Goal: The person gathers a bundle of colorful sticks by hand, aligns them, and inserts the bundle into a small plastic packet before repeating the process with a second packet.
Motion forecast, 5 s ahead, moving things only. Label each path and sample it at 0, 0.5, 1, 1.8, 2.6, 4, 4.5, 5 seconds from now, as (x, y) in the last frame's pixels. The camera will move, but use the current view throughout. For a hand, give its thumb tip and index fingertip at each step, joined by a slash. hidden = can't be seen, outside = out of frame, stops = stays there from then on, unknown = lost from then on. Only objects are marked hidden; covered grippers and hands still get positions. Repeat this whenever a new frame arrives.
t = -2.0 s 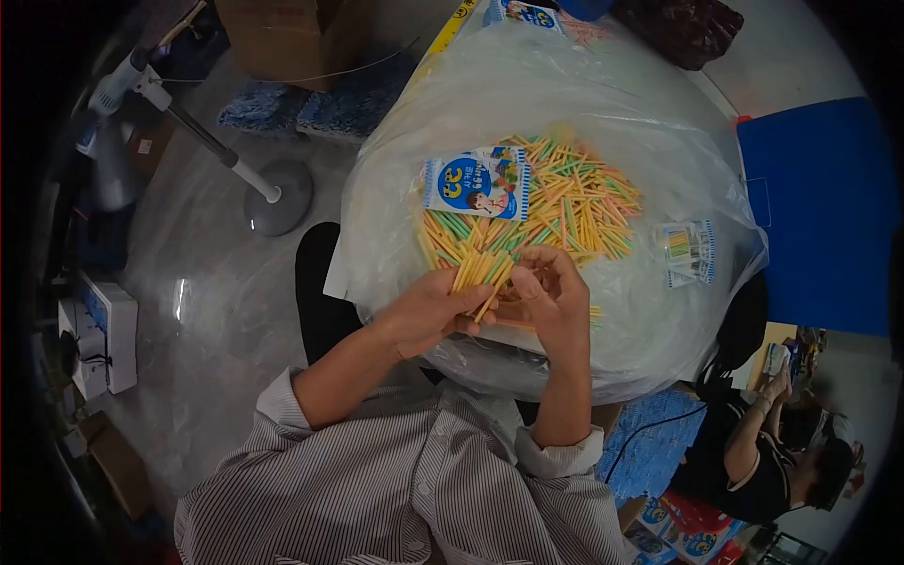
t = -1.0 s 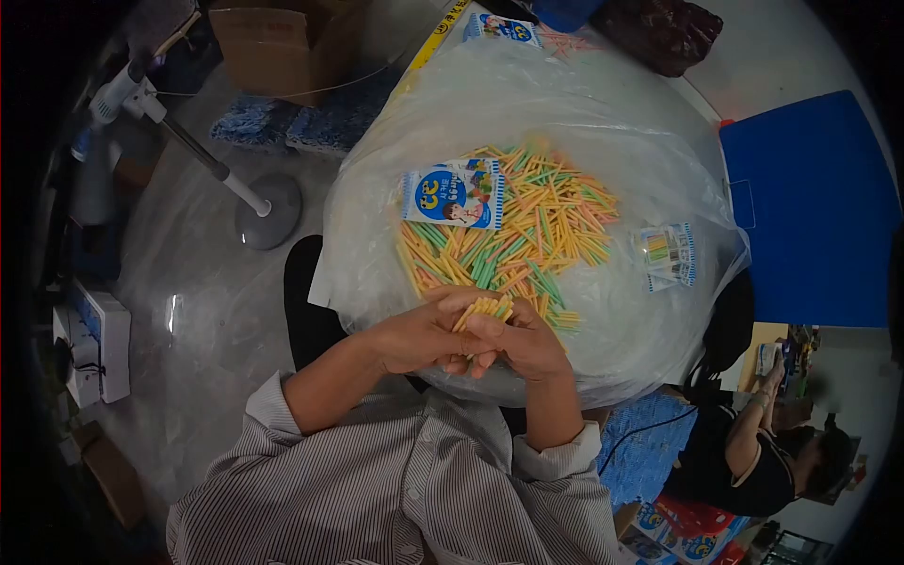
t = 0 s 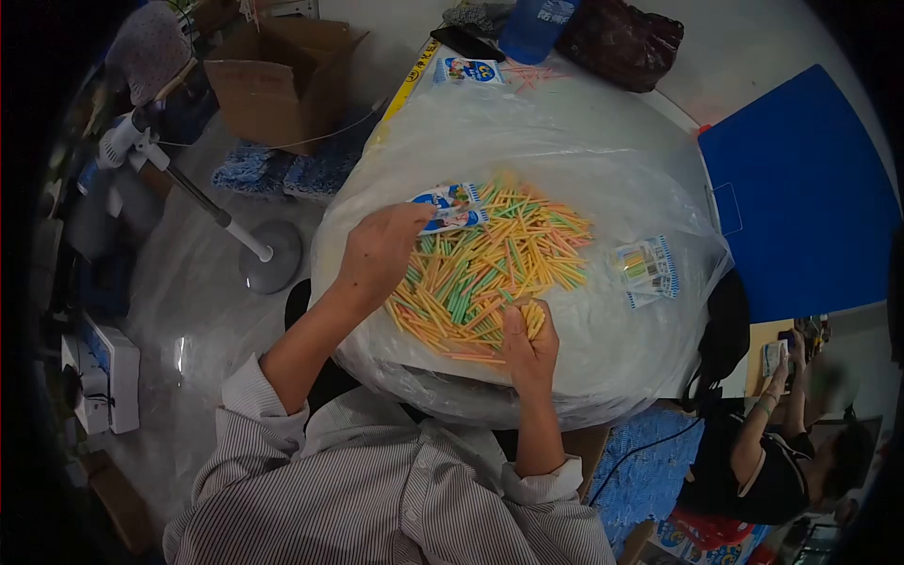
bundle of colorful sticks: (531, 318) (544, 315) (489, 341) (532, 307) hidden hidden hidden hidden
small blue and white plastic packet: (444, 215) (464, 291) (476, 285) (461, 257) (494, 293) (514, 331) (509, 332) (661, 261)
left hand: (426, 231)/(428, 221) (442, 275)/(443, 252) (450, 314)/(436, 270) (455, 295)/(461, 277) (500, 327)/(499, 322) (491, 326)/(501, 321) (498, 339)/(503, 318) (475, 329)/(479, 297)
right hand: (515, 309)/(513, 311) (501, 304)/(507, 302) (464, 321)/(476, 328) (508, 300)/(514, 296) (501, 332)/(525, 306) (534, 332)/(548, 308) (534, 337)/(545, 320) (666, 261)/(675, 260)

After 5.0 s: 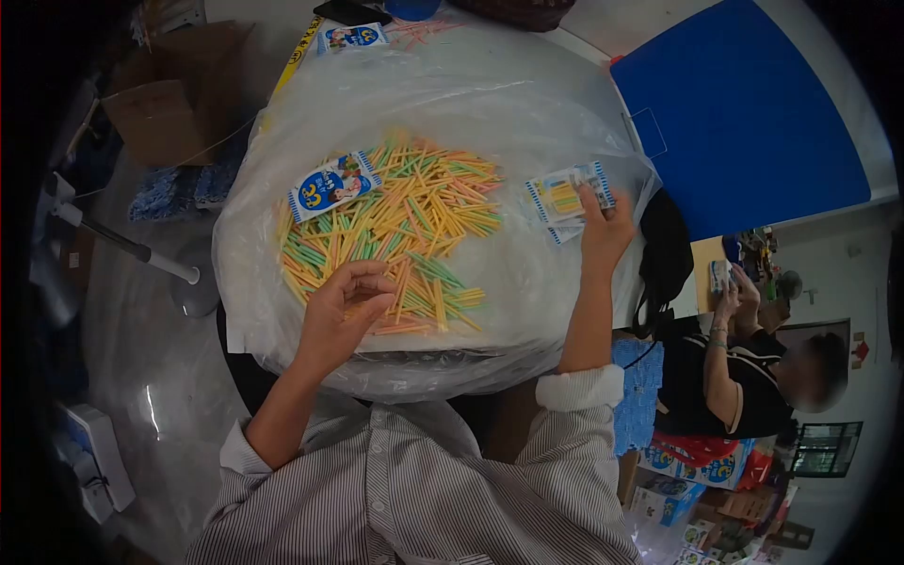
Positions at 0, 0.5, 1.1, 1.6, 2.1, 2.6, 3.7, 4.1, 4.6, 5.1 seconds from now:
small blue and white plastic packet: (579, 191) (540, 176) stops
bundle of colorful sticks: hidden hidden (472, 210) (421, 226) (360, 230) (367, 219) (398, 295) (377, 276) (360, 273) (344, 265)
left hand: (385, 300)/(382, 267) (364, 294)/(367, 279) (370, 302)/(379, 298) (385, 264)/(395, 250) (349, 203)/(373, 201) (357, 188)/(375, 183) (405, 282)/(419, 273) (390, 274)/(408, 274) (375, 278)/(385, 296) (353, 269)/(367, 275)
right hand: (583, 190)/(594, 188) (534, 192)/(552, 172) (466, 221)/(475, 201) (418, 236)/(414, 231) (378, 265)/(380, 226) (437, 213)/(448, 195) (378, 255)/(365, 252) (423, 199)/(397, 195) (380, 260)/(379, 254) (366, 271)/(372, 262)

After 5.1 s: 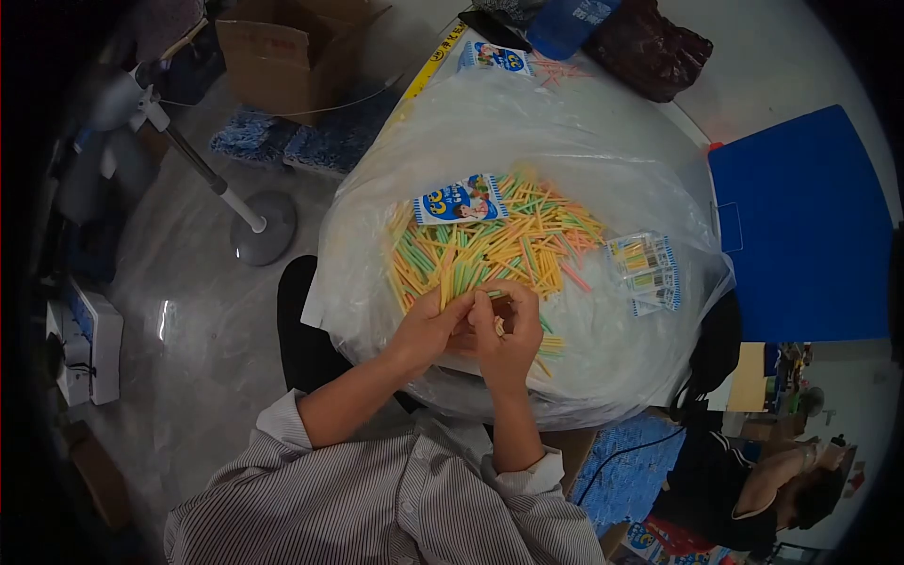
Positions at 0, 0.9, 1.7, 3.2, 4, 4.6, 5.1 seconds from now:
bundle of colorful sticks: (462, 282) (464, 308) (462, 308) (460, 297) (463, 306) (466, 311) (468, 315)
left hand: (469, 290)/(479, 299) (475, 317)/(479, 331) (466, 312)/(470, 331) (456, 304)/(462, 310) (459, 308)/(464, 299) (464, 312)/(472, 304) (469, 320)/(481, 314)

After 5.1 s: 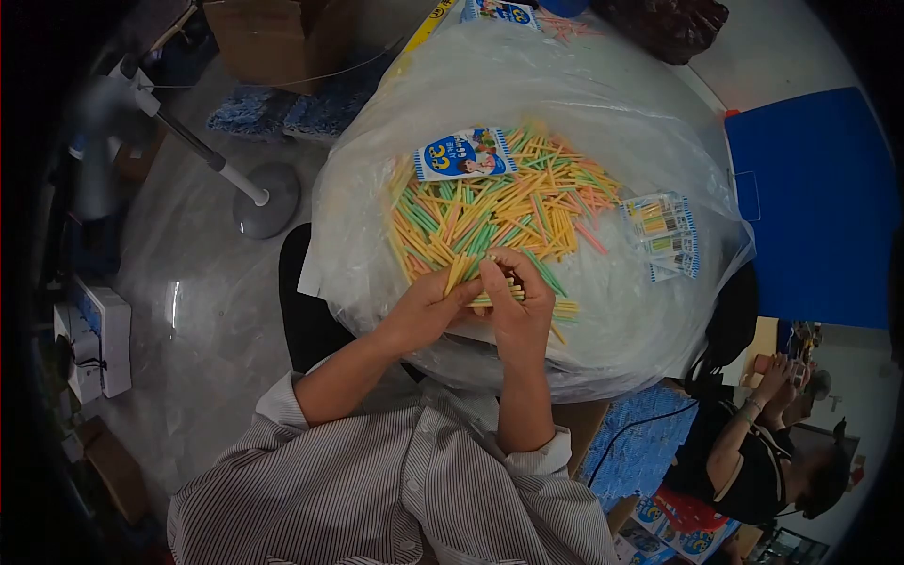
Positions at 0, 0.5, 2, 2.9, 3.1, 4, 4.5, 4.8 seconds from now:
bundle of colorful sticks: (475, 277) (469, 279) (467, 287) (476, 298) (571, 277) (587, 292) (584, 293) (600, 289)
small blue and white plastic packet: (463, 155) (463, 155) (463, 155) (463, 155) (463, 155) (473, 156) (498, 158) (494, 241)
left hand: (476, 283)/(489, 276) (477, 281)/(485, 289) (467, 287)/(481, 299) (491, 307)/(499, 316) (491, 275)/(488, 246) (463, 177)/(464, 166) (477, 140)/(474, 132) (489, 217)/(482, 225)
right hand: (488, 266)/(487, 257) (483, 267)/(479, 259) (464, 268)/(462, 265) (486, 284)/(455, 288) (593, 250)/(567, 246) (569, 276)/(563, 281) (571, 278)/(557, 285) (575, 267)/(566, 271)

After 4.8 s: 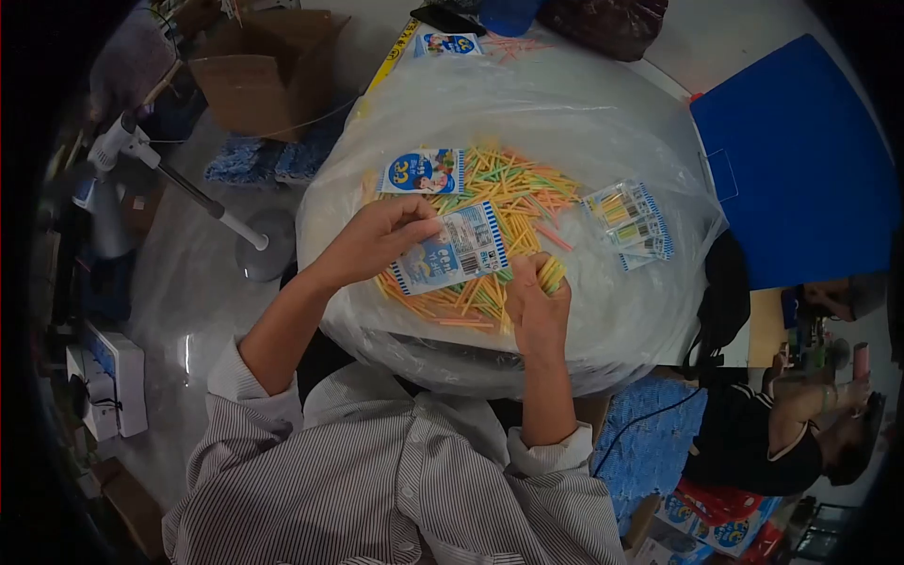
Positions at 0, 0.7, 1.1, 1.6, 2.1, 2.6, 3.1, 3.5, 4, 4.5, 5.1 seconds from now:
bundle of colorful sticks: (551, 275) (518, 255) (508, 252) (506, 241) (497, 246) (502, 242) (495, 262) (499, 265) hidden hidden hidden
small blue and white plastic packet: (449, 247) (454, 212) (451, 218) (456, 218) (464, 232) (446, 229) (441, 229) (444, 229) (432, 243) (429, 226) (478, 277)
left hand: (434, 224)/(431, 232) (459, 258)/(432, 205) (436, 239)/(428, 219) (438, 245)/(446, 220) (456, 244)/(449, 236) (440, 261)/(456, 235) (450, 233)/(444, 221) (472, 256)/(471, 248) (459, 249)/(452, 248) (443, 231)/(437, 233) (462, 300)/(468, 282)
right hand: (523, 259)/(516, 264) (465, 259)/(486, 255) (457, 248)/(469, 243) (477, 232)/(482, 231) (471, 244)/(480, 243) (470, 252)/(489, 234) (478, 264)/(503, 239) (491, 284)/(520, 257) (477, 258)/(482, 218) (475, 249)/(486, 221) (484, 307)/(492, 284)

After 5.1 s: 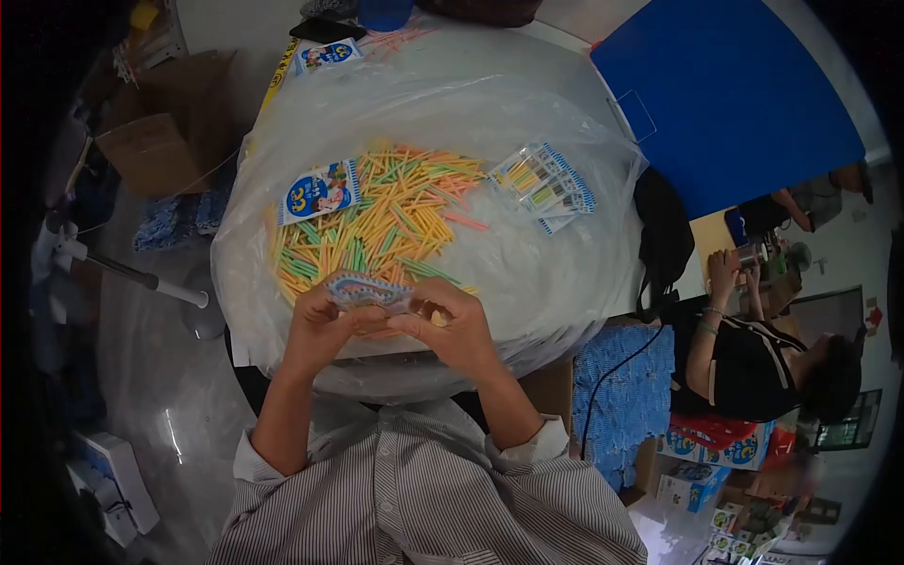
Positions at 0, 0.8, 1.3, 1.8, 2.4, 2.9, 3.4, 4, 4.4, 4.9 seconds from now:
small blue and white plastic packet: (370, 294) (506, 166) (477, 172) stops
bundle of colorful sticks: hidden hidden hidden hidden hidden (372, 247) (385, 215) (371, 245) (360, 258) (310, 234)
left hand: (377, 314)/(379, 294) (355, 308)/(348, 290) (367, 316)/(362, 298) (361, 315)/(358, 298) (330, 313)/(327, 301) (390, 319)/(389, 300) (331, 278)/(333, 262) (370, 255)/(386, 270) (367, 243)/(388, 254) (299, 215)/(320, 207)
right hand: (401, 315)/(404, 289) (524, 188)/(539, 190) (448, 185)/(435, 155) (441, 191)/(438, 169) (416, 264)/(417, 240) (372, 256)/(373, 222) (383, 219)/(391, 208) (362, 237)/(365, 236) (352, 225)/(338, 228) (378, 282)/(373, 271)

